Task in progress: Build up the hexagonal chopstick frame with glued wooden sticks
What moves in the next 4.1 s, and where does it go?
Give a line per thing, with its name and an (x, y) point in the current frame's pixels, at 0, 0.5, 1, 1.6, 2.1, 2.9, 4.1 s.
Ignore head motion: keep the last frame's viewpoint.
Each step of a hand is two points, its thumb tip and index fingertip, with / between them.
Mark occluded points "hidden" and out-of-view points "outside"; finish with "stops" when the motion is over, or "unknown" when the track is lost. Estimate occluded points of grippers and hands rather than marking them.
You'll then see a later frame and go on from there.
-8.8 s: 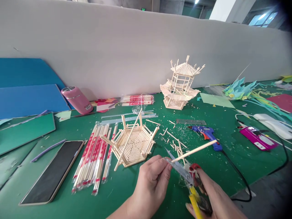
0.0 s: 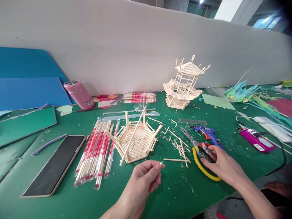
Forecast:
scissors with red and yellow handles: (201, 151) (200, 176) (192, 185) (193, 187) (197, 173) (204, 151) (204, 151)
short cut wooden stick: (162, 165) (165, 164) (163, 168) (164, 170) (171, 175) (163, 187) (168, 187)
short cut wooden stick: (177, 160) (177, 160) (177, 160) (177, 160) (177, 160) (177, 160) (173, 188)
left hand: (161, 163)/(165, 169) (167, 165)/(171, 170) (165, 169)/(170, 173) (167, 173)/(173, 180) (171, 175)/(178, 181) (165, 161)/(165, 167) (167, 160)/(167, 168)
right hand: (203, 157)/(208, 150) (208, 197)/(200, 161) (208, 209)/(196, 167) (201, 211)/(191, 174) unknown

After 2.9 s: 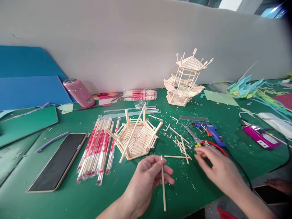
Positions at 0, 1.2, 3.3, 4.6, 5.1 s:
short cut wooden stick: (163, 184) (168, 184) hidden (137, 118) (144, 119)
short cut wooden stick: (177, 157) (173, 185) (180, 157) stops
right hand: (199, 156)/(196, 151) (168, 174)/(167, 180) (182, 144)/(178, 139) (157, 114)/(152, 114) (150, 120)/(145, 121)

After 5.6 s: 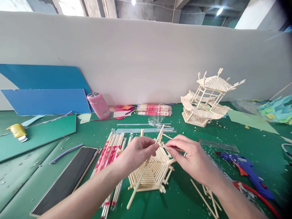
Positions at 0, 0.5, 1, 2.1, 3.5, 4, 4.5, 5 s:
short cut wooden stick: (165, 146) (177, 150) (177, 151) (176, 151) stops
right hand: (170, 149)/(163, 148) (186, 142)/(177, 138) (181, 159)/(179, 154) (184, 156)/(179, 153) (181, 156)/(178, 148) (180, 154)/(178, 146) (180, 155)/(177, 150) (181, 154)/(177, 151)

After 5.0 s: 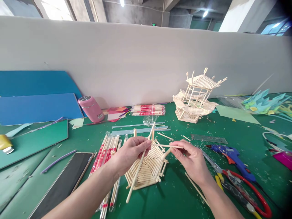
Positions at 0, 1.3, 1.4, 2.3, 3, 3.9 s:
left hand: (153, 140)/(150, 152) (154, 141)/(148, 154) (154, 143)/(148, 154) (152, 146)/(144, 155) (150, 145)/(144, 155) (152, 140)/(148, 151)

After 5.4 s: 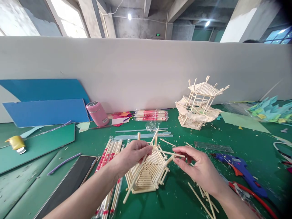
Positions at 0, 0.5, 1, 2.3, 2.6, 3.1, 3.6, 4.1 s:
short cut wooden stick: (170, 153) (170, 153) (170, 153) (169, 154) (169, 153) (169, 155) (168, 155) (159, 152)
right hand: (176, 159)/(172, 152) (177, 159)/(173, 152) (175, 157)/(171, 157) (178, 157)/(174, 148) (214, 150)/(212, 148) (244, 180)/(250, 176) (216, 159)/(214, 151) (168, 153)/(164, 156)

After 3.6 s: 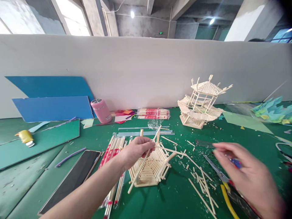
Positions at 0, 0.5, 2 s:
short cut wooden stick: (170, 151) (161, 147) (135, 149)
left hand: (157, 143)/(154, 153) (155, 139)/(154, 152) (149, 146)/(146, 160)
right hand: (217, 156)/(215, 148) (170, 148)/(166, 152) unknown

